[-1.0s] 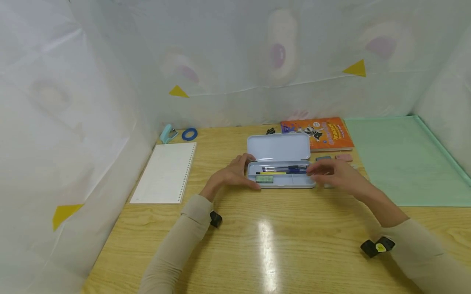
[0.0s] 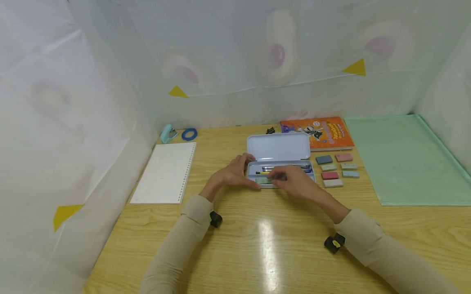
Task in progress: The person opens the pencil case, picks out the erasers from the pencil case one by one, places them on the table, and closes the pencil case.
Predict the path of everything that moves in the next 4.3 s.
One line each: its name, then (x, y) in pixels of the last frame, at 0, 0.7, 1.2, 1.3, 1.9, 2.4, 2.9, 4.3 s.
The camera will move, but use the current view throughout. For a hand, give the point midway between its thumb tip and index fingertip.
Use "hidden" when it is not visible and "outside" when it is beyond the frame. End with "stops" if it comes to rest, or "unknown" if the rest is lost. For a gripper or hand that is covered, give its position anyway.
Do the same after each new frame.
green eraser in printed sleeve: (264, 180) (264, 180) (269, 179) (271, 178) (279, 175) (320, 167) (354, 175) (357, 182)
right hand: (272, 182) (272, 181) (275, 176) (277, 175) (287, 173) (330, 164) (363, 173) (328, 137)

